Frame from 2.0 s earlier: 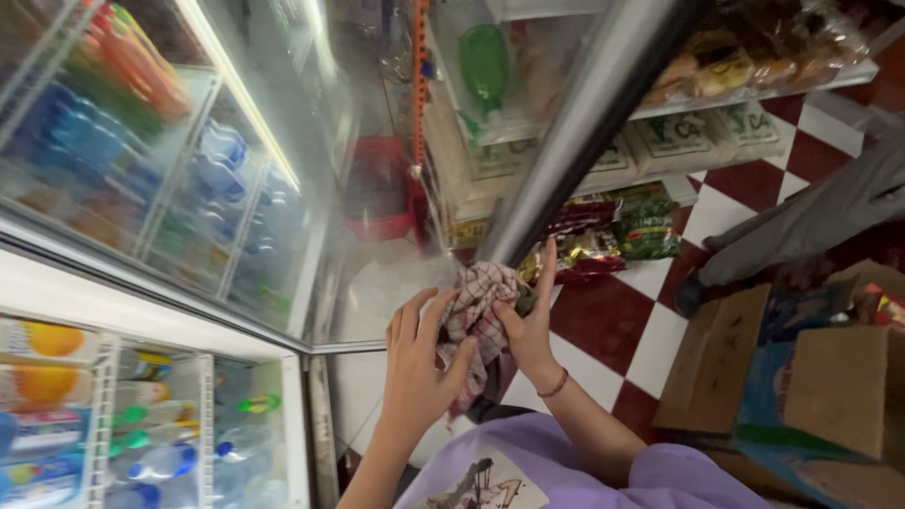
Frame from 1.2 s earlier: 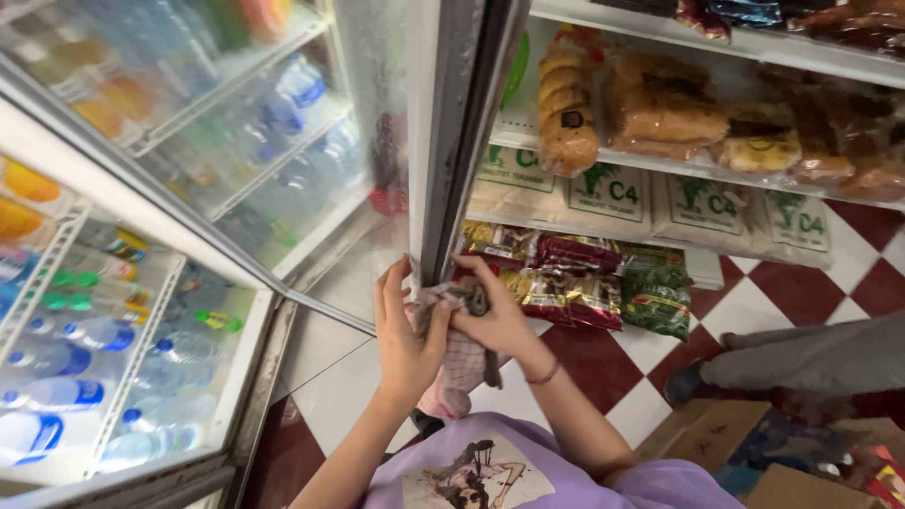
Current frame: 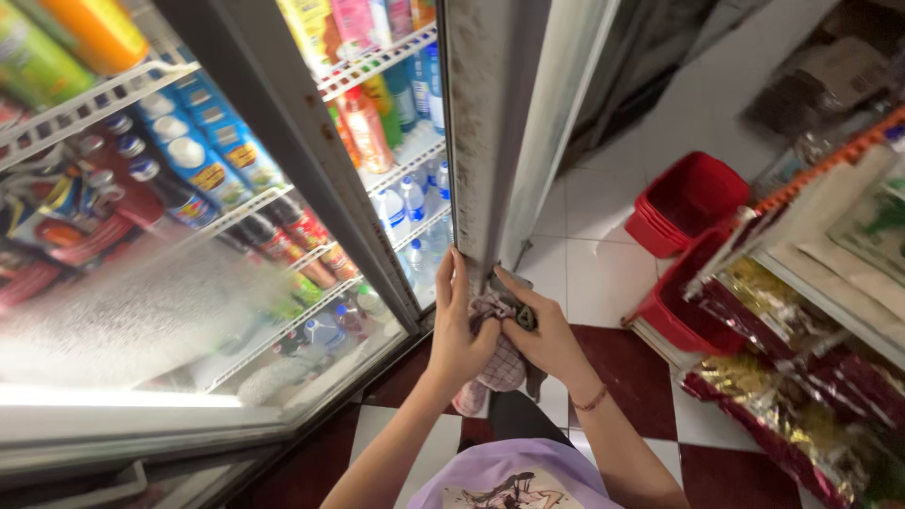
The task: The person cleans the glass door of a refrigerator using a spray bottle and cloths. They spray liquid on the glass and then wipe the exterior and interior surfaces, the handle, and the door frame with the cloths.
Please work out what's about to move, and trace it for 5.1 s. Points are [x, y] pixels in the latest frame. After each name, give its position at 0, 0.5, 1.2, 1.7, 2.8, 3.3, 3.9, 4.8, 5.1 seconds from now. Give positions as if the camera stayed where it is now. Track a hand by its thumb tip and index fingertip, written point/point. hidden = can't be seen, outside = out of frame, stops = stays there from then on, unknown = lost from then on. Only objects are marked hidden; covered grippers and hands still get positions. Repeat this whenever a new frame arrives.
green spray bottle: outside outside outside outside outside [834, 126] [681, 192] outside outside
red and white checkered cloth: [495, 346] [462, 296] [569, 218] [770, 260] [865, 279] [776, 255] [626, 274] [368, 394] [276, 306]
olive green cloth: [523, 320] [464, 259] [599, 234] [730, 307] [884, 310] [803, 271] [654, 276] [397, 364] [307, 258]
glass refrigerator door: [509, 141] [441, 68] [402, 102] stops
left hand: [486, 319]/[456, 247] [434, 262]/[432, 216] [563, 249]/[566, 194] [759, 263]/[790, 227] [883, 124]/[878, 117] [757, 101]/[747, 93] [629, 217]/[595, 184] outside outside
right hand: [506, 320]/[497, 268] [447, 266]/[434, 233] [599, 212]/[603, 201] [754, 282]/[772, 279] [897, 282]/outside [799, 247]/[800, 237] [638, 259]/[625, 250] [367, 360]/[346, 357] [286, 277]/[264, 251]

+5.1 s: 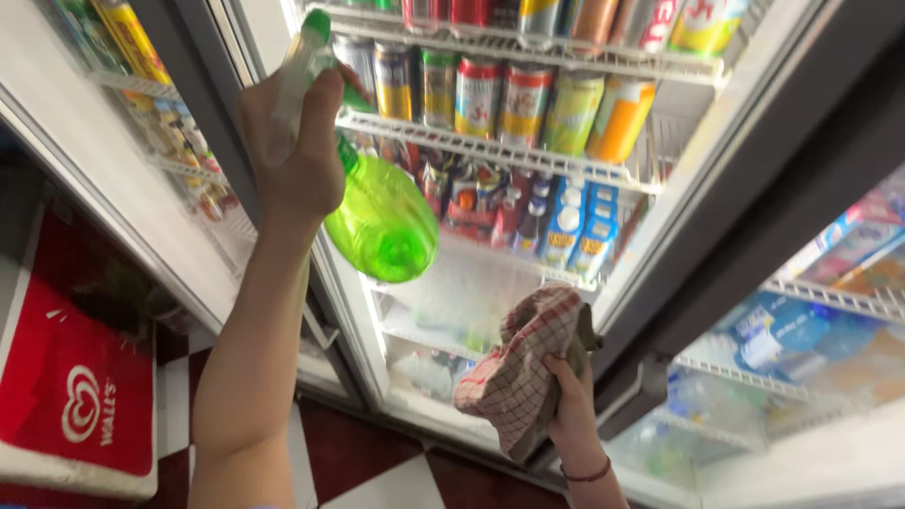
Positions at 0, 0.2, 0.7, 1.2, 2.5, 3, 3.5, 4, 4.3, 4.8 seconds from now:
green spray bottle: [371, 198] [379, 133] [482, 209] [317, 202] [331, 360] [538, 478] outside outside outside hidden
red and white checkered cloth: [519, 365] [527, 321] [545, 321] [495, 324] [476, 375] outside outside outside outside outside
olive green cloth: [573, 361] [591, 312] [613, 315] [565, 315] [508, 398] outside outside outside outside outside
left hand: [333, 74]/[358, 91] outside/[376, 13] [578, 148]/[565, 136] [373, 173]/[385, 168] [397, 364]/[398, 358] [559, 476]/[573, 453] outside outside outside outside
right hand: [548, 358]/[549, 324] [565, 320]/[563, 284] [575, 323]/[587, 286] [526, 323]/[535, 293] [497, 375]/[525, 357] outside outside outside unknown

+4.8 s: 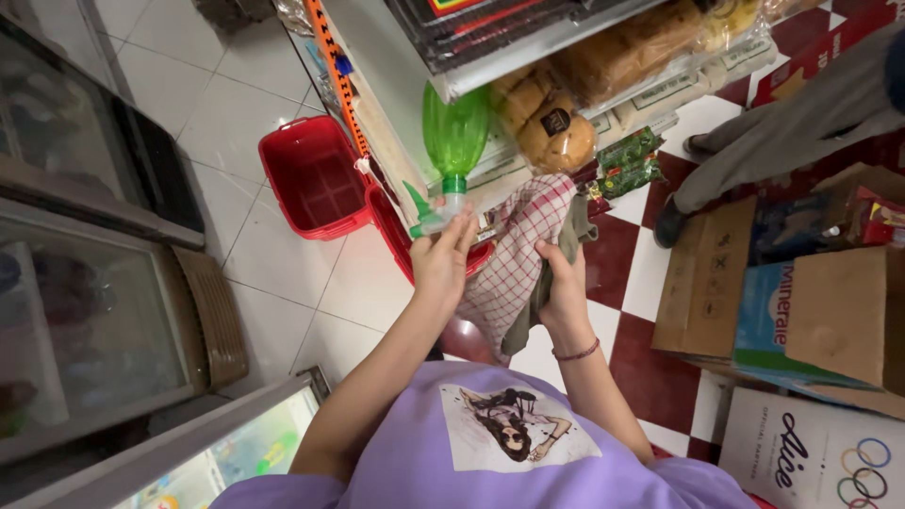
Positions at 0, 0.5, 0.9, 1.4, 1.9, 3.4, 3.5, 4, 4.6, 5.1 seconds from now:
green spray bottle: [454, 144] [438, 119] [439, 114] [443, 116] [451, 122] hidden hidden hidden hidden hidden
red and white checkered cloth: [516, 257] [496, 251] [493, 242] [498, 243] [491, 254] outside outside outside outside outside
olive green cloth: [559, 262] [536, 261] [532, 256] [537, 250] [530, 260] outside outside outside outside outside
left hand: [457, 221]/[447, 202] [452, 191]/[461, 196] [461, 181]/[468, 183] [466, 181]/[476, 192] [471, 279]/[462, 239] outside outside outside outside unknown
right hand: [542, 244]/[551, 211] [521, 236]/[531, 206] [516, 229]/[524, 196] [519, 228]/[531, 195] [514, 251]/[518, 215] outside outside outside outside outside

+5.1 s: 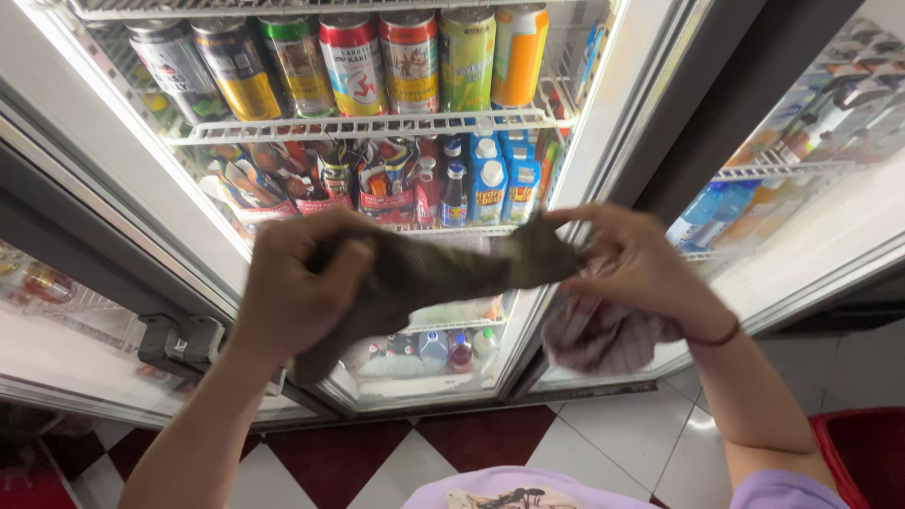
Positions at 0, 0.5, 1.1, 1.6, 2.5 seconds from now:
red and white checkered cloth: [601, 332] [542, 436] [555, 421] [540, 391] [523, 258]
olive green cloth: [417, 280] [458, 345] [476, 344] [452, 339] [452, 179]
left hand: [357, 247]/[377, 243] [440, 281]/[441, 257] [420, 349]/[437, 335] [403, 310]/[390, 285] [504, 203]/[495, 149]
right hand: [564, 292]/[553, 218] [494, 383]/[476, 379] [519, 309]/[498, 323] [510, 293]/[488, 300] [520, 130]/[528, 147]

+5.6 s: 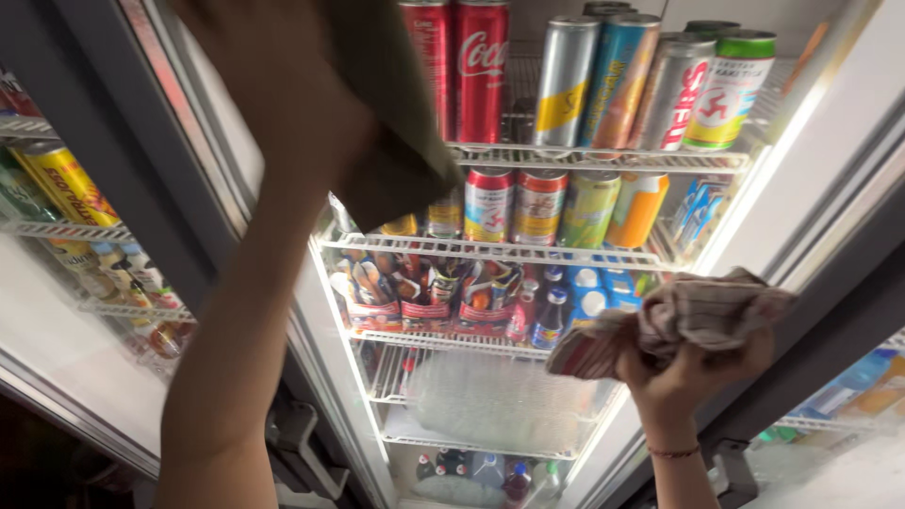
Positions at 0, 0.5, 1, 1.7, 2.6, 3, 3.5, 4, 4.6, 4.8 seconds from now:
red and white checkered cloth: [686, 322] [705, 366] [695, 402] [776, 452] [818, 488] [806, 497] [765, 478] [655, 464] [546, 482] [528, 486]
olive green cloth: [389, 120] [354, 194] [400, 368] [531, 373] [596, 411] [759, 296] [609, 425] [477, 318] [403, 331] [363, 297]
left hand: [369, 93]/outside [367, 240]/[384, 173] [407, 383]/[427, 348] [529, 394]/[560, 365] [590, 435]/[636, 413] [770, 325]/[808, 253] [618, 435]/[652, 417] [526, 341]/[505, 304] [460, 372]/[433, 317] [425, 318]/[401, 273]
right hand: [620, 328]/[698, 303] [661, 373]/[762, 416] [651, 408]/[745, 429] [743, 463]/[854, 478] [787, 496]/[861, 484] [779, 502]/[844, 488] [746, 489]/[797, 466] [637, 475]/[673, 448] [538, 493]/[566, 464] [522, 495]/[546, 469]

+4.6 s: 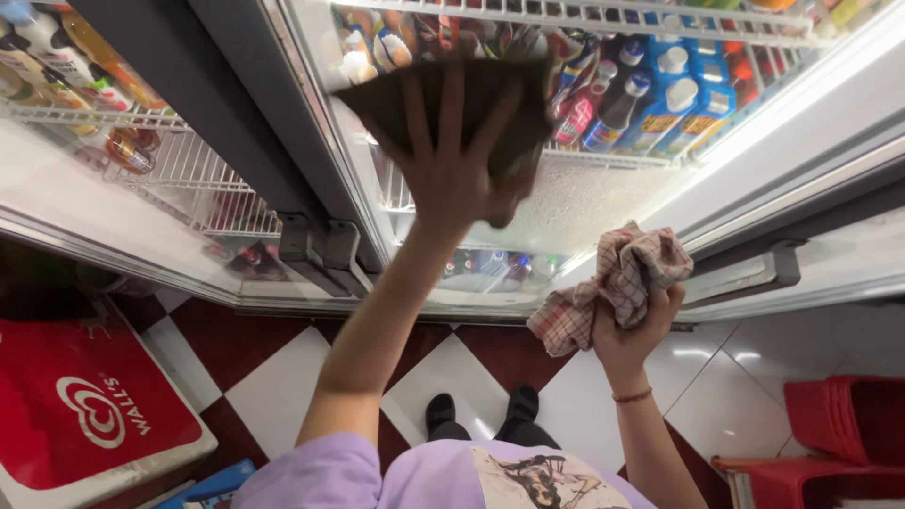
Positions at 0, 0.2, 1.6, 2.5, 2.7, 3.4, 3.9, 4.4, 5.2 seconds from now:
red and white checkered cloth: [619, 283] [596, 286] [521, 330] [543, 340] [549, 349] [535, 358] [523, 353] [506, 351] [522, 346]
olive green cloth: [460, 124] [419, 72] [489, 248] [551, 283] [565, 291] [479, 295] [426, 298] [427, 275] hidden
left hand: [534, 175]/[503, 104] [511, 105]/[478, 31] [518, 239]/[513, 215] unknown
right hand: [606, 292]/[647, 267] [587, 293]/[622, 272] [519, 332]/[532, 325] [539, 343]/[564, 336] [545, 351]/[567, 345] [533, 361]/[556, 350] [521, 356]/[537, 343] [503, 353]/[514, 341] [520, 351]/[534, 335]

